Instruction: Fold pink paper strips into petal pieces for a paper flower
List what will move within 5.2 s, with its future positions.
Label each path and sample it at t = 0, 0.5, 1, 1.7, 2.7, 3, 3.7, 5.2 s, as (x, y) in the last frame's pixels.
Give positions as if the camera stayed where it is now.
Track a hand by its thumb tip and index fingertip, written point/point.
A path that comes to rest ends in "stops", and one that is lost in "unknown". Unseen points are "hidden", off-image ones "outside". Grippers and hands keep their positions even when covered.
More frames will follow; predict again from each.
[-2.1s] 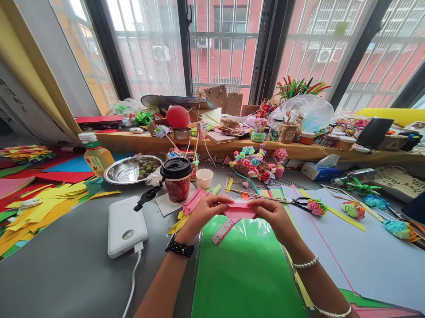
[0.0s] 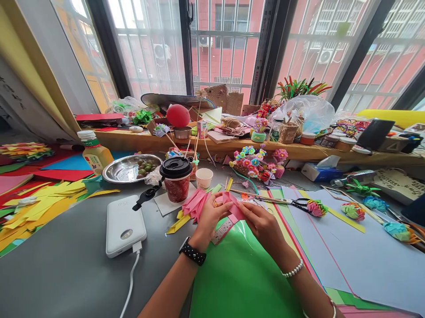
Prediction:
pink paper strip: (234, 207) (234, 207) (233, 207) (243, 227) (242, 224) (240, 226) (242, 225) (244, 224)
left hand: (235, 203)/(226, 193) (234, 202)/(225, 193) (233, 200)/(225, 192) (246, 220)/(240, 201) (244, 213)/(240, 205) (242, 209)/(240, 210) (242, 209)/(240, 210) (243, 211)/(235, 202)
right hand: (245, 215)/(234, 204) (245, 216)/(234, 205) (244, 216)/(233, 205) (244, 211)/(237, 213) (245, 209)/(240, 211) stops

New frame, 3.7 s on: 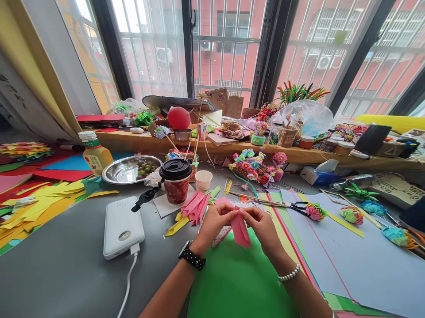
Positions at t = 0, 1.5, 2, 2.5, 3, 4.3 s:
pink paper strip: (240, 228) (243, 228) (242, 228) (237, 221) (237, 223) (231, 216)
left hand: (241, 212)/(239, 213) (242, 214)/(234, 205) (243, 213)/(234, 203) (236, 209)/(227, 199) (237, 209)/(227, 199) (230, 204)/(219, 195)
right hand: (242, 211)/(238, 212) (244, 209)/(241, 213) (245, 208)/(242, 214) (240, 218)/(237, 223) (239, 218)/(238, 224) (236, 220)/(239, 228)

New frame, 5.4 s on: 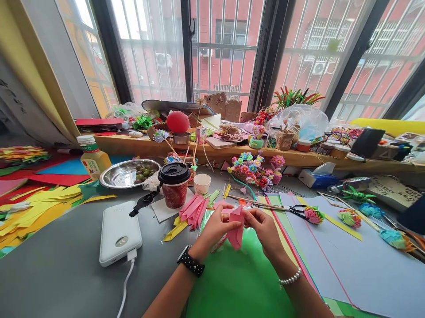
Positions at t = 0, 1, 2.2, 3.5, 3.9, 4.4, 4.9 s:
pink paper strip: (236, 228) (238, 216) (236, 216) (238, 216) stops
left hand: (243, 224)/(234, 209) (237, 215)/(237, 213) (234, 208)/(237, 214) (239, 214)/(239, 214) stops

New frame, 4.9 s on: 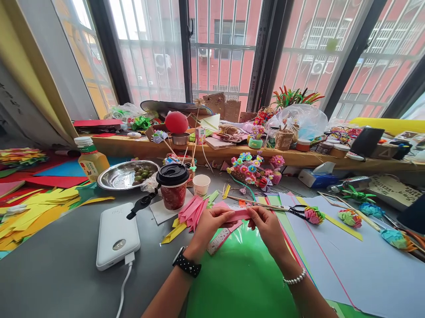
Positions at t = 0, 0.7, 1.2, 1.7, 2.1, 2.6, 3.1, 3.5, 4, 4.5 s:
pink paper strip: (239, 215) (231, 214) (229, 216) (234, 226) (238, 236) (238, 236) (238, 237) (238, 238) (234, 226) (232, 224)
left hand: (236, 213)/(237, 213) (229, 207)/(222, 198) (231, 210)/(220, 198) (238, 218)/(226, 198) (243, 227)/(233, 203) (242, 228)/(234, 203) (242, 229)/(233, 205) (242, 230)/(235, 207) (236, 219)/(228, 201) (234, 217)/(225, 200)
right hand: (249, 209)/(245, 212) (242, 216)/(236, 220) (238, 222)/(233, 227) (241, 218)/(235, 219) (240, 219)/(235, 224) (239, 219)/(234, 223) (238, 220)/(235, 227) (237, 221)/(236, 227) (238, 222)/(235, 229) (236, 227)/(235, 237)

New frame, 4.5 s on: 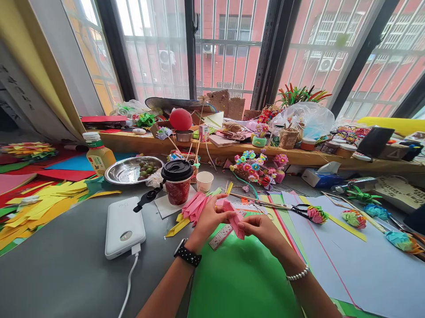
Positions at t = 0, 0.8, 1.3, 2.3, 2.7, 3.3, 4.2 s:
pink paper strip: (234, 220) (233, 218) (233, 216) (228, 208) (227, 207) (230, 213) (238, 225)
left hand: (237, 213)/(228, 196) (238, 214)/(227, 197) (236, 211)/(226, 197) (238, 210)/(228, 204) (238, 209)/(226, 204) (240, 217)/(230, 202) (243, 226)/(235, 204)
right hand: (238, 223)/(238, 233) (239, 223)/(238, 232) (238, 223)/(237, 230) (242, 218)/(236, 216) (242, 217)/(237, 214) (238, 221)/(238, 229) (243, 215)/(240, 220)

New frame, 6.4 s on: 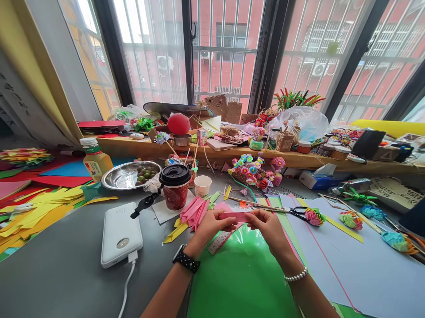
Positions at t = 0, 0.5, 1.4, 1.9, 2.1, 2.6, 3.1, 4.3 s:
left hand: (238, 219)/(236, 220) (235, 221)/(238, 217) (239, 224)/(239, 222) (238, 223)/(239, 223) (237, 221)/(238, 221) (235, 213)/(233, 213) (232, 210)/(228, 209) (232, 213)/(233, 213)
right hand: (247, 214)/(246, 218) (245, 221)/(240, 217) (240, 223)/(239, 225) (241, 223)/(240, 221) (242, 221)/(241, 220) (242, 219)/(241, 218) (243, 221)/(237, 214) (247, 217)/(244, 217)

